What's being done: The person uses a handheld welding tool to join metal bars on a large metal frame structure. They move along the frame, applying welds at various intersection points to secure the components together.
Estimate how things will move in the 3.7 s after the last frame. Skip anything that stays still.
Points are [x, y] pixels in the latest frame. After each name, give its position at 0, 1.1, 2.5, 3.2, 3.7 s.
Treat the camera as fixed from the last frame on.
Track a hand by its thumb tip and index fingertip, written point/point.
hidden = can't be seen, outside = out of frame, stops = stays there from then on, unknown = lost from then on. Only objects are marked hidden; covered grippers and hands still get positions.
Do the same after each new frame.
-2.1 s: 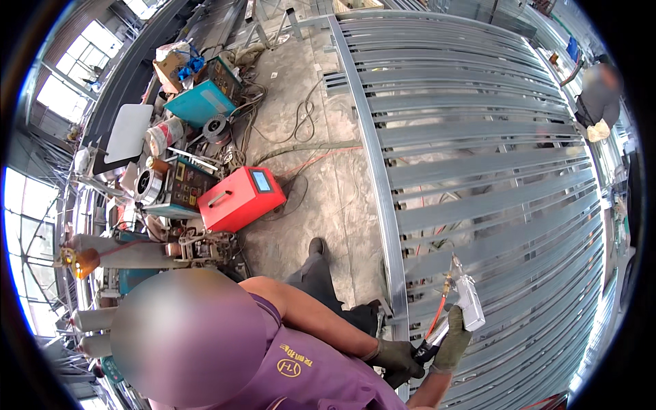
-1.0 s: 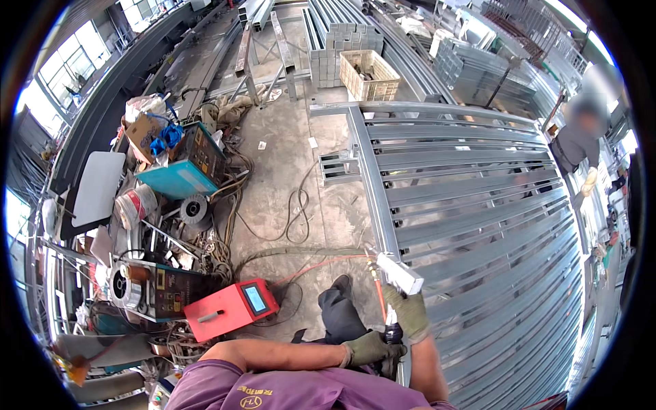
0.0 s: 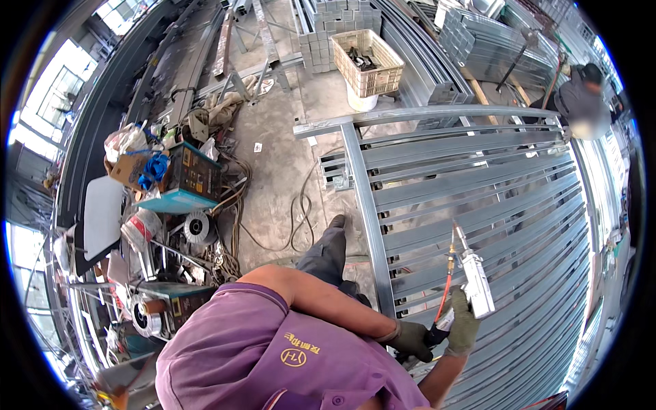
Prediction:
silver handheld laser welding gun with cable: [475, 283] [417, 209] [414, 184] [419, 179] [400, 179]
left hand: [427, 358]/[416, 354] [358, 165]/[340, 173] [363, 164]/[343, 170] [388, 142]/[395, 114] [392, 149]/[399, 116]
right hand: [456, 293]/[458, 288] [402, 216]/[403, 212] [399, 195]/[401, 197] [406, 187]/[408, 190] [391, 183]/[391, 184]

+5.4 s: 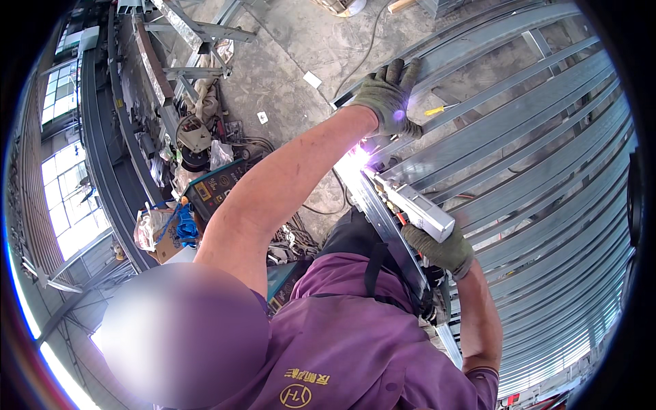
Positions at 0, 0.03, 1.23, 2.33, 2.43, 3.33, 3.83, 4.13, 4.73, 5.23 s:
silver handheld laser welding gun with cable: [420, 211] [420, 211] [422, 217] [427, 218] [426, 217] [423, 214] [423, 216] [425, 217] [424, 220] [451, 235]
right hand: [406, 234]/[407, 215] [406, 234]/[407, 215] [408, 238]/[409, 222] [409, 240]/[411, 222] [409, 240]/[411, 222] [406, 237]/[407, 216] [407, 240]/[409, 219] [407, 239]/[409, 219] [407, 241]/[408, 221] [430, 252]/[435, 240]

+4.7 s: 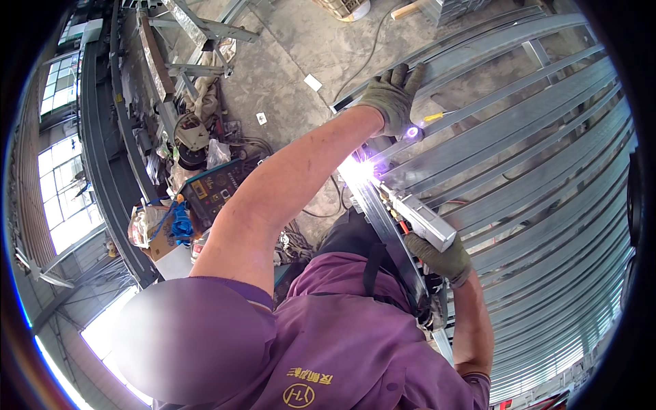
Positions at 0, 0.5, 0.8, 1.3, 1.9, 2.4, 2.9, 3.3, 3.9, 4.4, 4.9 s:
silver handheld laser welding gun with cable: [424, 221] [451, 237] [489, 253] [531, 269] [425, 120] [374, 100] [365, 96] [357, 93] [377, 105] [381, 106] [399, 104]
left hand: [420, 138]/[417, 65] [416, 90]/[395, 62] [423, 295]/[429, 265] [455, 376]/[453, 371] [505, 327]/[481, 374] [480, 247]/[492, 312] [465, 249]/[479, 321] [464, 240]/[469, 322] [466, 240]/[470, 324] [473, 258]/[477, 326] [485, 217]/[503, 290]
right hand: [408, 242]/[409, 223] [430, 253]/[435, 241] [463, 267]/[470, 253] [505, 304]/[509, 280] [441, 105]/[437, 137] [398, 158]/[391, 139] [378, 156]/[378, 128] [357, 127]/[362, 93] [404, 133]/[395, 138] [403, 118]/[395, 136] [408, 116]/[412, 137]

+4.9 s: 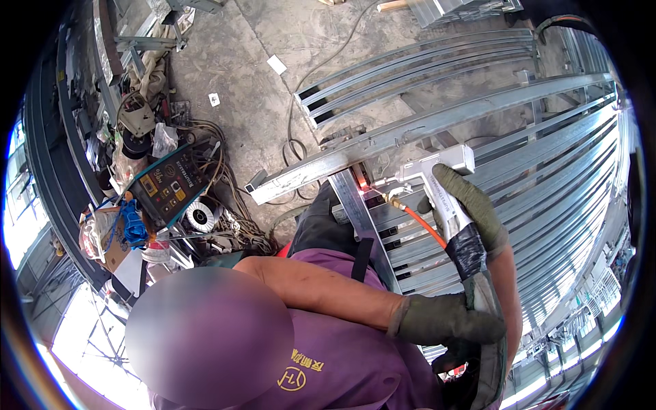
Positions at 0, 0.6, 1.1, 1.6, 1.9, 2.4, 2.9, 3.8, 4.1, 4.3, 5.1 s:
silver handheld laser welding gun with cable: [435, 171] [424, 172] [425, 173] [426, 174] [427, 174] [429, 176] [458, 186] [474, 268] [453, 295] [441, 304] [420, 311]
left hand: [499, 306]/[497, 336] [493, 311]/[484, 348] [492, 327]/[484, 355] [494, 328]/[483, 355] [500, 320]/[481, 359] [497, 321]/[483, 353] [487, 348]/[462, 369] [414, 243]/[414, 207] [431, 184]/[446, 125] [426, 186]/[439, 128] [416, 175]/[414, 119]
right hand: [434, 176]/[423, 185] [437, 195]/[421, 201] [429, 172]/[418, 193] [431, 168]/[419, 200] [431, 170]/[421, 200] [437, 171]/[424, 198] [466, 188]/[446, 215] [457, 286]/[462, 271] [441, 310]/[445, 298] [428, 318]/[432, 308] [406, 321]/[411, 310]

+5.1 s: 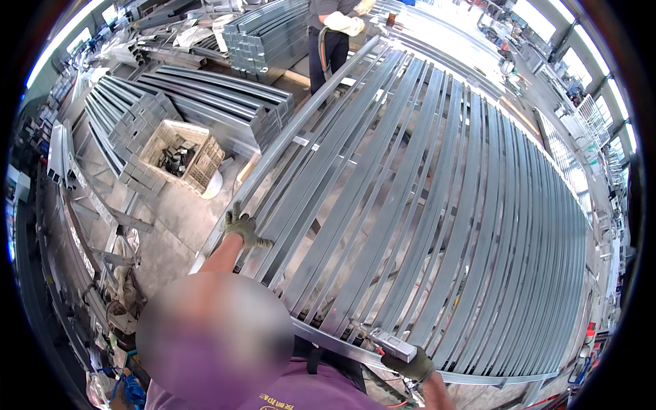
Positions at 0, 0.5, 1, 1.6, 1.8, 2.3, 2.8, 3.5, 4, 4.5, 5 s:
silver handheld laser welding gun with cable: [392, 344] [347, 311] [320, 293] [294, 290] [292, 287] [291, 290] [288, 290] [290, 291] stops
right hand: [383, 362]/[384, 351] [343, 330]/[345, 324] [314, 312]/[315, 302] [289, 308]/[289, 296] [286, 306]/[286, 293] [284, 307]/[286, 296] [284, 307]/[284, 296] [285, 308]/[286, 298] [288, 308]/[287, 297] stops

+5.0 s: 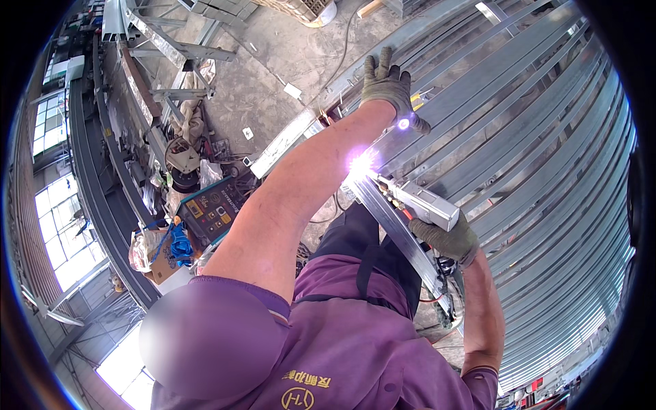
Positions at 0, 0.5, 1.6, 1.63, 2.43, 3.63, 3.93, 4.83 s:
silver handheld laser welding gun with cable: [425, 205] [427, 206] [431, 210] [431, 210] [434, 214] [438, 220] [438, 222] [439, 305]
right hand: [413, 228]/[415, 208] [415, 230]/[416, 209] [419, 233]/[421, 214] [419, 234]/[421, 214] [421, 237]/[423, 218] [425, 242]/[426, 225] [425, 243]/[426, 226] [422, 317]/[428, 307]

